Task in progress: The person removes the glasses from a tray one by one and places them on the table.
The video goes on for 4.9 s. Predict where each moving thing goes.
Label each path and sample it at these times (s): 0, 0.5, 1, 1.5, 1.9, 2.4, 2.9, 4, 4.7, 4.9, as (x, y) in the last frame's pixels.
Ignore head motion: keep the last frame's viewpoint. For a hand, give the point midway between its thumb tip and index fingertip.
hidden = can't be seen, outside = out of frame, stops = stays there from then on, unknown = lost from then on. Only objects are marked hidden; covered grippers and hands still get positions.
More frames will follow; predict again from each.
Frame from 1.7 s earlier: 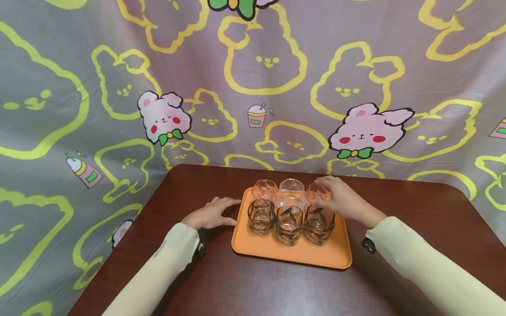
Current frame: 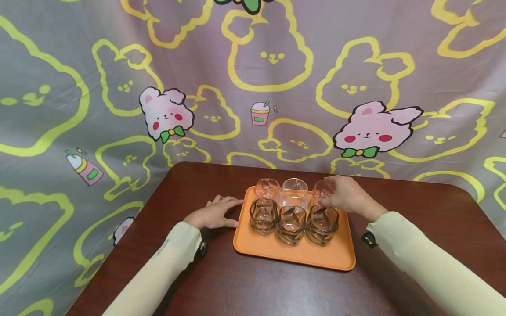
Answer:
pink textured glass: (323, 192) (330, 187) (354, 193) (362, 201) (359, 202) (358, 202) (362, 201) stops
right hand: (323, 191) (332, 183) (354, 186) (362, 194) (359, 195) (359, 195) (350, 187) (298, 188) (292, 189) (292, 189)

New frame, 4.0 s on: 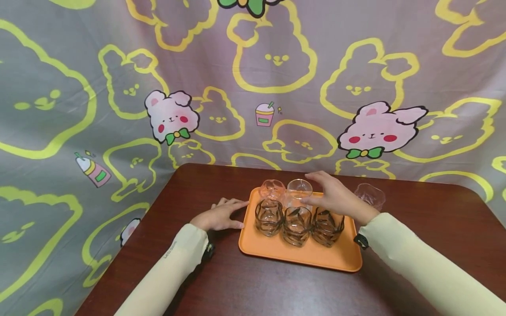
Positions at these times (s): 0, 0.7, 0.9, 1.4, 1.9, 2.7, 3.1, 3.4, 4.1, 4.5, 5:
clear gold-rimmed glass: (299, 193) (299, 193) (300, 193) (302, 192) (309, 193) (311, 194) (318, 188) (331, 185) (391, 183) (415, 195) (415, 210)
right hand: (303, 188) (297, 190) (296, 190) (300, 188) (308, 187) (309, 189) (317, 181) (331, 177) (394, 171) (422, 185) (419, 200)

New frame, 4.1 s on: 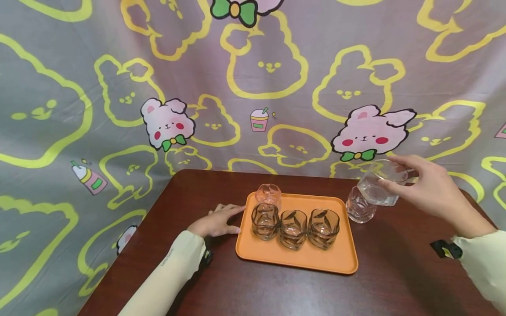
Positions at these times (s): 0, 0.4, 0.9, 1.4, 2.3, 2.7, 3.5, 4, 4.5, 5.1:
clear gold-rimmed glass: (382, 183) (405, 195) (406, 209) (399, 210) (396, 208) stops
right hand: (385, 172) (412, 185) (411, 200) (404, 202) (400, 196) (376, 186) (323, 186) (296, 188) (277, 188) (267, 192)

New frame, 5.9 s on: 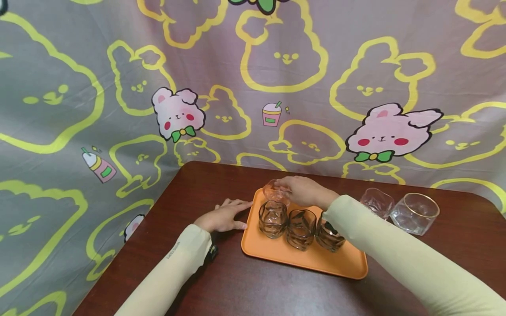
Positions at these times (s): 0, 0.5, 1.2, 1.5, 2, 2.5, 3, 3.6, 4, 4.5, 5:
pink textured glass: (276, 192) (275, 192) (276, 191) (282, 191) (293, 192) (302, 187) (335, 179) (396, 202) (402, 236) (392, 245) (387, 240)
right hand: (277, 189) (275, 189) (270, 189) (277, 189) (288, 193) (298, 184) (334, 173) (392, 197) (401, 232) (392, 242) (385, 237)

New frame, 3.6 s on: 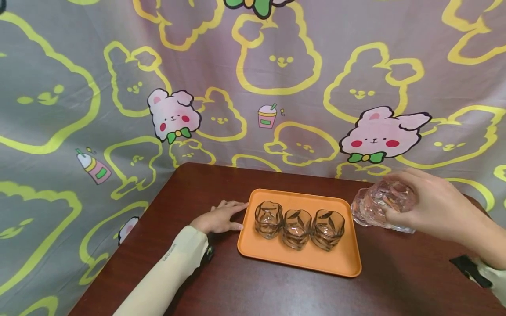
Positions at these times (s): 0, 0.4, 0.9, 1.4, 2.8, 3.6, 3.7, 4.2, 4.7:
pink textured glass: (387, 202) (393, 235) (383, 244) (379, 239) (376, 231) (382, 229) stops
right hand: (384, 197) (392, 231) (383, 241) (377, 236) (365, 227) (329, 228) stops

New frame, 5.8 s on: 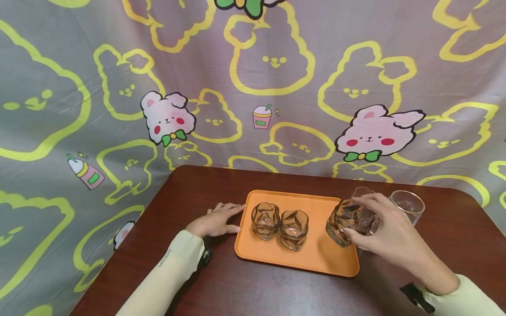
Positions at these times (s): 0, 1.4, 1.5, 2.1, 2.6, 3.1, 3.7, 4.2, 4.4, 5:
smoky dark textured glass: (351, 222) (419, 250) (417, 249) (413, 244) (413, 242) (412, 240) (420, 244) stops
right hand: (349, 218) (420, 244) (419, 243) (413, 239) (413, 237) (413, 236) (398, 232) (356, 229) (344, 224) (307, 226)

